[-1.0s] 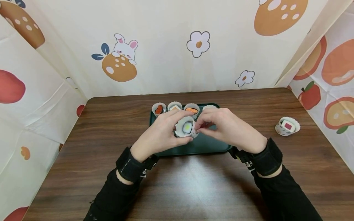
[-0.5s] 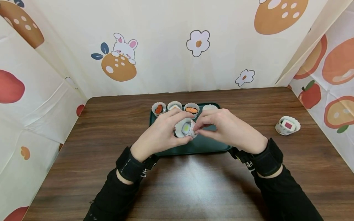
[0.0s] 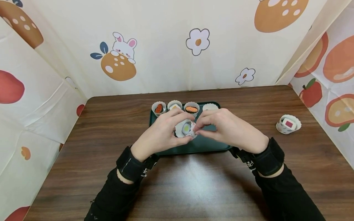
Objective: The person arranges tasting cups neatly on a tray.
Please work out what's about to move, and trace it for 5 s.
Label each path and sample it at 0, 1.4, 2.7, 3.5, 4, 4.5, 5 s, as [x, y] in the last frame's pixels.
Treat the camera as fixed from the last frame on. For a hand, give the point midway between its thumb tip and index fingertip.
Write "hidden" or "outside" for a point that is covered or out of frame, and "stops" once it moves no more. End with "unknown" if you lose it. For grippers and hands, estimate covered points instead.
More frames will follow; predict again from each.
paper cup with green-centered sushi: [185, 129] [186, 130] [201, 127] stops
left hand: [194, 129] [194, 131] [207, 127] [208, 130] stops
right hand: [197, 135] [216, 124] [227, 120] [230, 117] [229, 117] unknown

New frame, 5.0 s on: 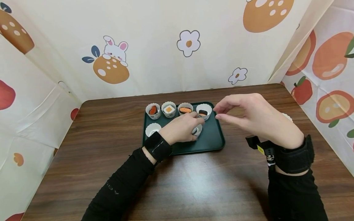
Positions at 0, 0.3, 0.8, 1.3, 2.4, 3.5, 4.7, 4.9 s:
paper cup with dark-red-centered sushi: [280, 122] [280, 122] [280, 122] [280, 122] [280, 122] [280, 122] [280, 122] [273, 121]
left hand: [201, 131] [203, 128] [198, 124] [182, 120] [152, 119] stops
right hand: [217, 115] [217, 116] [217, 116] [216, 116] [207, 110] [242, 117] [273, 120] [274, 121]

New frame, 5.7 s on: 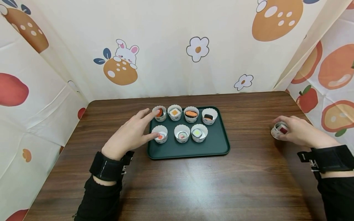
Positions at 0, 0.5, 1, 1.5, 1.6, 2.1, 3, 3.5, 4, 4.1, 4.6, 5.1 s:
paper cup with dark-red-centered sushi: [280, 130] [275, 128] [264, 125] [243, 123] [239, 122] [226, 125] [215, 126] [211, 127] [208, 127] [207, 127] [204, 130] [205, 133]
left hand: [158, 123] [159, 124] [163, 124] [172, 124] [174, 124] [188, 130] [205, 135] [204, 131] [203, 129] [203, 129] [206, 131] [211, 132]
right hand: [280, 131] [274, 128] [261, 125] [240, 123] [236, 122] [222, 124] [209, 126] [208, 127] [211, 126] [211, 126] [215, 130] [217, 134]

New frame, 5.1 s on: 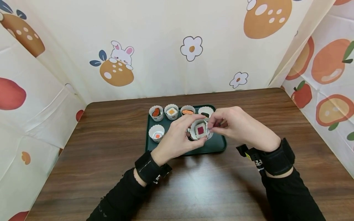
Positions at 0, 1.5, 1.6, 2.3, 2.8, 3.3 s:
paper cup with dark-red-centered sushi: [200, 130] [214, 127] [215, 127] [214, 129] stops
left hand: [205, 129] [221, 127] [221, 127] [220, 130] [218, 127] unknown
right hand: [211, 131] [234, 117] [233, 117] [230, 119] [227, 120] unknown

